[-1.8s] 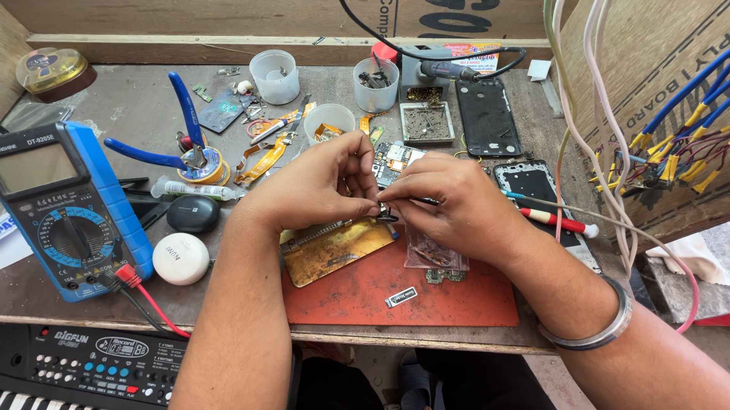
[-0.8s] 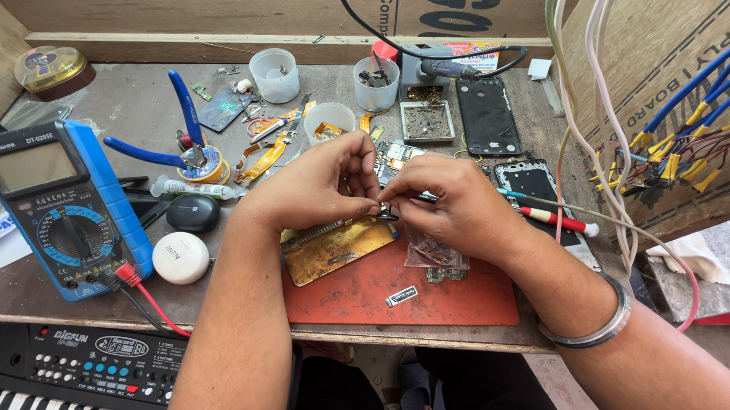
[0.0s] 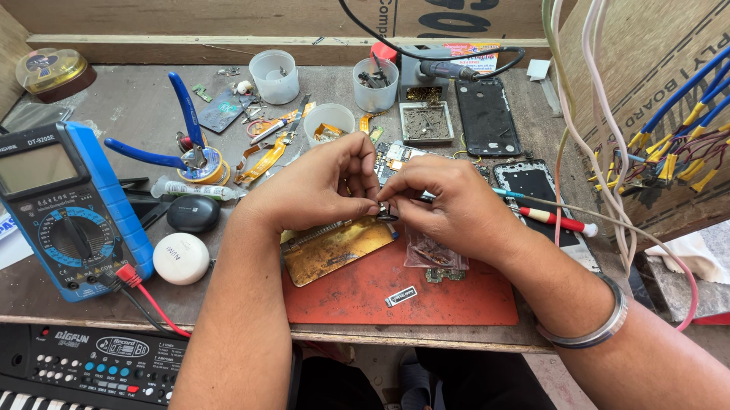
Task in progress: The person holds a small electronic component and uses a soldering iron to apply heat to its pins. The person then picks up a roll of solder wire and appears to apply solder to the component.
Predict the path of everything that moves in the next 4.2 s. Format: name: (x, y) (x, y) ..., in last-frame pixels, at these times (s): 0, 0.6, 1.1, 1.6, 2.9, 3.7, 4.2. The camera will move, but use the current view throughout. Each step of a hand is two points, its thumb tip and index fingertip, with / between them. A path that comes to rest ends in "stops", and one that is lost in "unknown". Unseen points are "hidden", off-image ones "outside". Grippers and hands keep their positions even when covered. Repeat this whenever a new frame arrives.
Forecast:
left hand: (377, 211)/(369, 176) (379, 211)/(371, 177) (384, 214)/(377, 181) (385, 214)/(378, 183) (381, 217)/(373, 188) (377, 219)/(384, 211) (382, 222)/(384, 213)
right hand: (396, 206)/(386, 196) (399, 208)/(390, 199) (403, 213)/(396, 203) (405, 216)/(395, 207) (400, 223)/(396, 201) (400, 222)/(409, 198) (400, 218)/(416, 198)

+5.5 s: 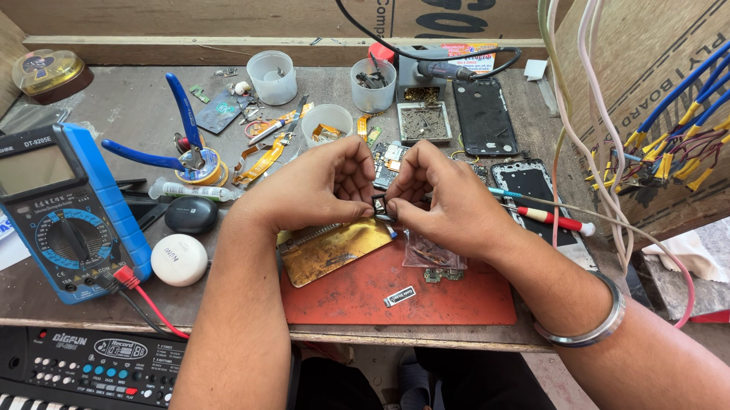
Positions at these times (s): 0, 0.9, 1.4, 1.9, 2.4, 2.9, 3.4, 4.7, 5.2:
small black rectangular frame component: (380, 205) (382, 203) (362, 179) (329, 163) (336, 168) (374, 193) (375, 189) (375, 187) (372, 193)
left hand: (368, 214)/(370, 181) (375, 208)/(370, 175) (355, 191)/(349, 149) (319, 177)/(309, 128) (326, 180)/(311, 132) (365, 228)/(359, 173) (369, 219)/(374, 167) (371, 217)/(356, 159) (364, 206)/(344, 156)
right hand: (391, 206)/(404, 182) (391, 225)/(403, 195) (375, 218)/(393, 184) (345, 183)/(367, 152) (352, 183)/(374, 159) (386, 205)/(408, 187) (384, 204)/(406, 185) (385, 200)/(414, 180) (387, 207)/(408, 186)

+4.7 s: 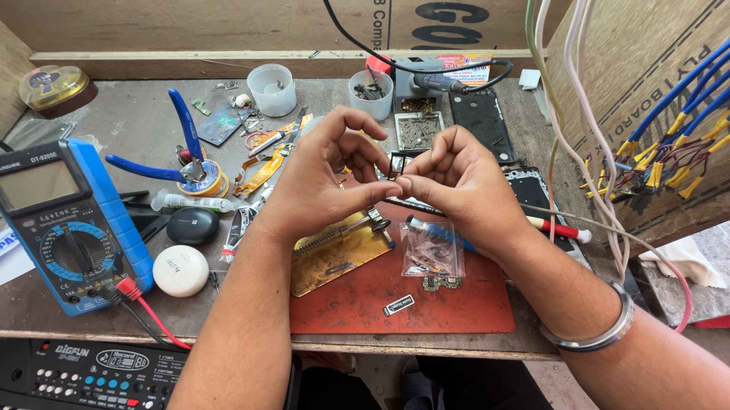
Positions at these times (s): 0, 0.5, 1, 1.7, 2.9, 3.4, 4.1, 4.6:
small black rectangular frame component: (397, 166) (393, 173) (388, 181) (369, 153) (390, 140) stops
dark corded soldering iron: (437, 82) (437, 82) (437, 82) (506, 140) (528, 198) (539, 192) (533, 188) (532, 186)
left hand: (394, 195)/(379, 137) (386, 185)/(365, 135) (384, 195)/(382, 147) (370, 166)/(378, 133) (392, 154)/(394, 127) stops
right hand: (407, 179)/(436, 160) (409, 188)/(429, 167) (437, 133)/(459, 89) (470, 127)/(460, 95) (458, 181)/(462, 153) (463, 173)/(469, 165) (459, 169)/(465, 160) (459, 167)/(462, 156)

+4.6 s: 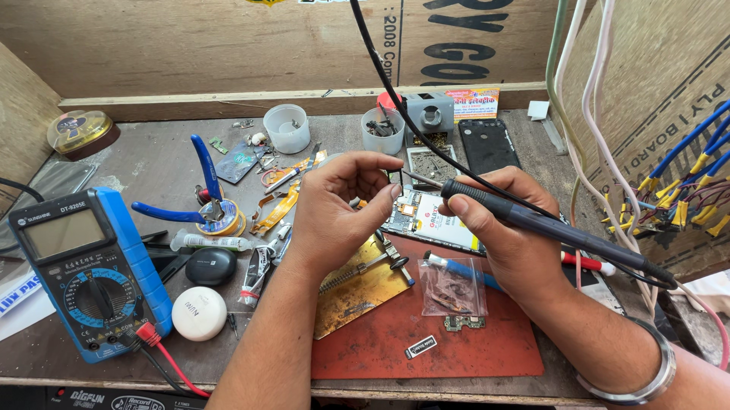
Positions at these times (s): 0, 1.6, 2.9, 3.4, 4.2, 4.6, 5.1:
dark corded soldering iron: (530, 221) (526, 215) (530, 213) (544, 221) (551, 227) stops
right hand: (460, 203)/(463, 191) (457, 201)/(459, 185) (460, 199)/(462, 183) (476, 200)/(478, 185) (480, 207)/(481, 192) (474, 210)/(474, 191) (475, 214)/(476, 192)

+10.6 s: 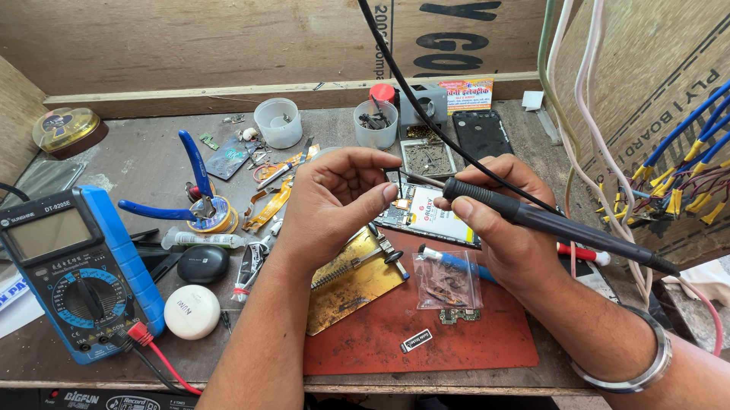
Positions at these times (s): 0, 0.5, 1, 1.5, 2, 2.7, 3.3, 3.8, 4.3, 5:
small black rectangular frame component: (395, 178) (395, 177) (395, 178) (395, 180) (396, 180) (395, 180) (399, 180) (413, 202) (411, 209) (408, 208)
dark corded soldering iron: (532, 218) (532, 217) (530, 216) (531, 217) (534, 218) (533, 216) (546, 207) (526, 224) (512, 230) (510, 231)
left hand: (394, 193)/(396, 163) (395, 192)/(395, 162) (393, 193)/(396, 161) (394, 194)/(396, 163) (394, 194)/(396, 164) (394, 194)/(396, 163) (397, 195)/(400, 164) (405, 216)/(409, 182) (404, 224)/(407, 196) (404, 225)/(398, 198)
right hand: (463, 204)/(465, 183) (462, 204)/(465, 181) (460, 204)/(463, 181) (464, 204)/(465, 181) (464, 205)/(466, 184) (464, 204)/(467, 183) (489, 180)/(488, 152) (448, 203)/(460, 149) (432, 222)/(450, 159) (428, 225)/(446, 160)

